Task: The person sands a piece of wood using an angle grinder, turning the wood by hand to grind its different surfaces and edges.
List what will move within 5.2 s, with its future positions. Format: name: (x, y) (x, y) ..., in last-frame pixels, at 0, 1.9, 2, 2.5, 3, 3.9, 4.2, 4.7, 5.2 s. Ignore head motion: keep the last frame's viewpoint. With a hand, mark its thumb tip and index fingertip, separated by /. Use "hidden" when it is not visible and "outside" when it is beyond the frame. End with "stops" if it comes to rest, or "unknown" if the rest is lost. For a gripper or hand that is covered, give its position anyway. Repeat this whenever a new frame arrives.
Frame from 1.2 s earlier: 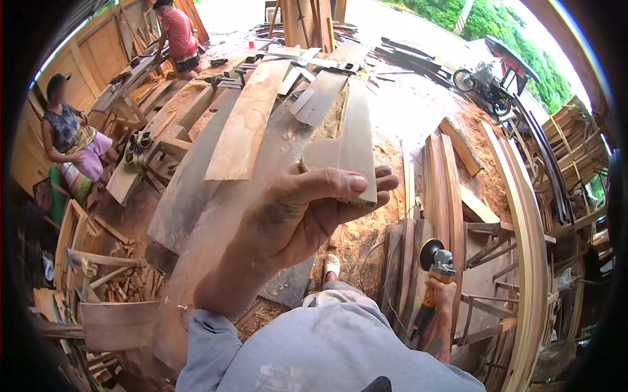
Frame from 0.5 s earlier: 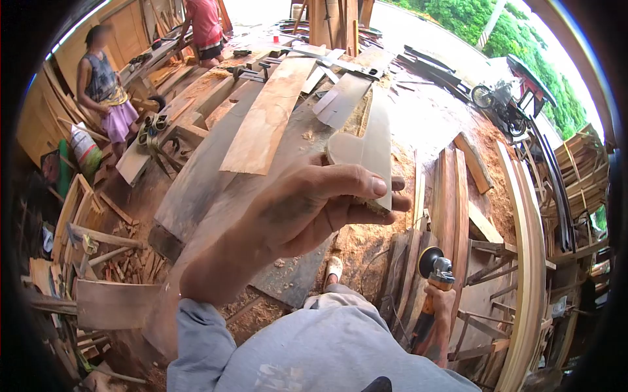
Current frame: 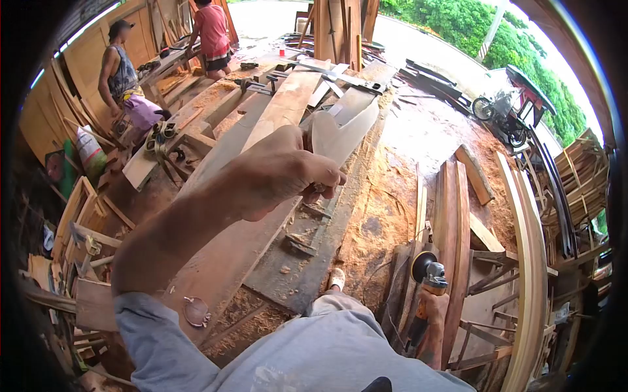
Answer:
orange and black angle grinder: (430, 286) (437, 290) (435, 289) (394, 267) (343, 270) (373, 173) (356, 216) (358, 227) (382, 145)
long narrow wood piece with rounded tab: (341, 135) (392, 42) (360, 53) (325, 245) (333, 235) (340, 232) (333, 248) (340, 217) (348, 211)
left hand: (341, 174)/(339, 175) outside (296, 3)/outside (288, 312)/(287, 305) (309, 320)/(300, 303) (312, 323)/(309, 305) (310, 324)/(306, 306) (309, 325)/(302, 310) (319, 333)/(309, 312)
right hand: (422, 293)/(425, 290) (429, 298)/(433, 296) (427, 295)/(431, 293) (389, 284)/(393, 274) (349, 281)/(356, 271) (376, 185)/(380, 184) (361, 227)/(363, 222) (364, 238)/(368, 229) (387, 153)/(391, 153)

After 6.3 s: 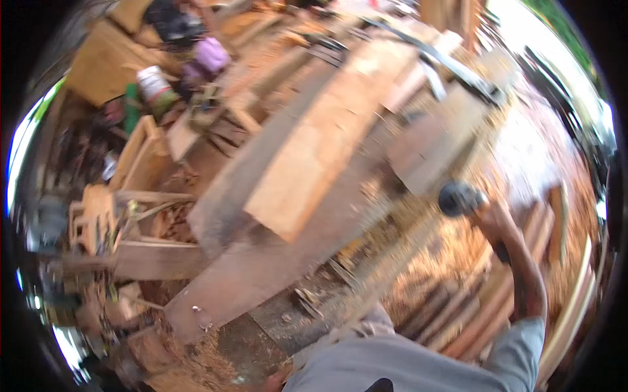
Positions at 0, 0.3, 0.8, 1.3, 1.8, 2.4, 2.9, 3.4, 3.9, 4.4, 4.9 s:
orange and black angle grinder: (473, 206) (440, 259) (434, 347) (460, 350) (481, 283) (454, 258) (494, 191) (511, 159) (479, 257) (457, 305) (447, 246)
long narrow wood piece with rounded tab: (407, 250) (394, 263) (390, 261) (412, 243) (426, 236) (415, 248) (423, 238) (428, 233) (416, 240) (399, 262) (399, 263)
left hand: (289, 375)/(289, 360) (289, 373)/(290, 360) (287, 357)/(286, 342) (378, 284)/(374, 263) (381, 291)/(382, 280) (381, 287)/(384, 273) (380, 290)/(384, 272) (380, 291)/(383, 276) (383, 282)/(387, 264) (383, 295)/(381, 278) (380, 293)/(375, 280)
right hand: (466, 220)/(470, 213) (439, 276)/(445, 265) (418, 361)/(428, 356) (439, 363)/(448, 355) (472, 298)/(480, 286) (454, 274)/(464, 262) (492, 206)/(496, 201) (505, 170)/(506, 166) (466, 275)/(471, 268) (444, 320)/(450, 316) (444, 262)/(451, 259)

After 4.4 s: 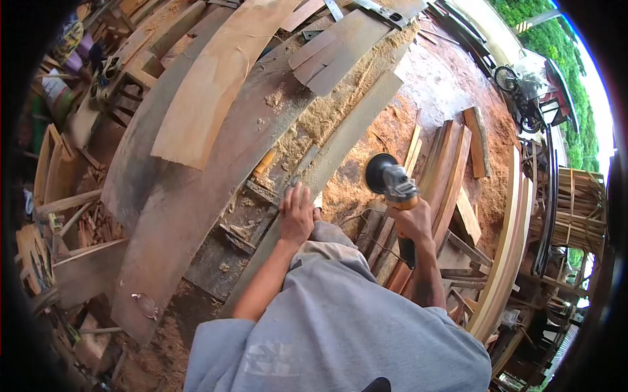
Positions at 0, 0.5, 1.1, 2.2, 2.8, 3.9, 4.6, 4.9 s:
orange and black angle grinder: (398, 191) (368, 140) (409, 81) (403, 80) (373, 103) (401, 89) (400, 97) (411, 81)
long narrow wood piece with rounded tab: (322, 169) (322, 168) (339, 146) (342, 142) (334, 151) (335, 149) (333, 148) (333, 144)
left hand: (315, 208)/(308, 189) (311, 205)/(302, 192) (312, 202)/(303, 188) (311, 203)/(301, 190) (312, 202)/(302, 190) (314, 204)/(304, 191) (307, 207)/(296, 197) (304, 207)/(294, 197)
right hand: (390, 209)/(395, 206) (369, 155)/(375, 153) (405, 90)/(403, 90) (402, 87)/(407, 91) (377, 113)/(378, 108) (400, 98)/(404, 102) (406, 110)/(405, 106) (413, 91)/(415, 93)

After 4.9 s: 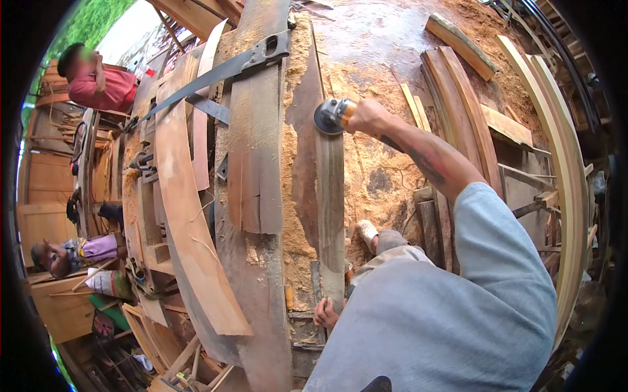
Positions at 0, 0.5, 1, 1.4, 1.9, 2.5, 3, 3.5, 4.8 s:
orange and black angle grinder: (342, 117) (340, 195) (364, 178) (352, 112) (360, 221) (355, 119) (353, 113) (342, 112) (402, 268)
long narrow wood piece with rounded tab: (331, 225) (331, 240) (329, 235) (330, 226) (331, 227) (329, 241) (328, 240) (329, 234) (321, 360)
left hand: (342, 299)/(328, 300) (341, 299)/(327, 299) (345, 299)/(331, 299) (343, 299)/(329, 299) (343, 299)/(329, 299) (343, 300)/(329, 299) (343, 299)/(329, 299) (345, 298)/(330, 299) (322, 326)/(312, 326)
right hand: (353, 129)/(358, 123) (355, 205)/(349, 196) (376, 189)/(373, 177) (357, 123)/(365, 121) (374, 233)/(374, 221) (358, 131)/(368, 126) (355, 123)/(360, 120) (347, 126)/(356, 121) (404, 283)/(408, 273)

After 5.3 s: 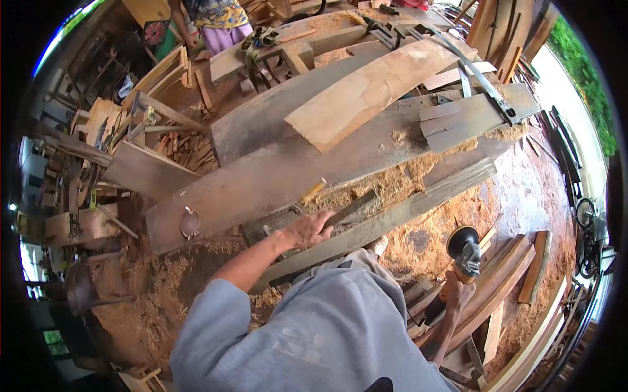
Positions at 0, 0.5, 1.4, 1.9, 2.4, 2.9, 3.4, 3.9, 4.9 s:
orange and black angle grinder: (464, 265) (466, 252) (419, 221) (365, 236) (444, 206) (435, 201) (347, 240) (446, 207) (273, 301)
long narrow wood piece with rounded tab: (378, 225) (378, 225) (359, 236) (385, 222) (380, 224) (385, 213) (375, 218) (391, 214) (276, 272)
metal bar clamp with orange handle: (316, 214) (274, 167) (269, 178) stops
left hand: (330, 232)/(329, 215) (288, 180)/(293, 165) (259, 282)/(244, 276) (259, 284)/(241, 276) (258, 284)/(235, 275) (271, 275)/(237, 264) (276, 270)/(244, 259) (271, 272)/(241, 261) (273, 270)/(240, 269)
right hand: (452, 273)/(456, 272) (456, 260)/(459, 259) (416, 236)/(426, 233) (369, 254)/(379, 247) (440, 221)/(445, 216) (429, 215)/(436, 211) (343, 259)/(361, 249) (439, 222)/(443, 219) (257, 233)/(257, 227)

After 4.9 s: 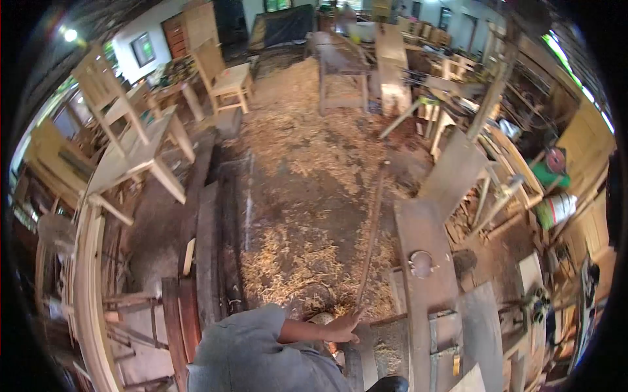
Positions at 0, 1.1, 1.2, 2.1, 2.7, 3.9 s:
orange and black angle grinder: (328, 333) outside outside outside outside (363, 355)
long narrow wood piece with rounded tab: (365, 358) outside outside outside outside (379, 378)
left hand: (358, 340)/(365, 307) (362, 330)/(367, 310) (361, 334)/(372, 308) (359, 331)/(373, 305) (360, 336)/(374, 310) (359, 282)/(362, 281)
right hand: (400, 341)/(404, 339) outside outside outside outside (352, 352)/(358, 363)

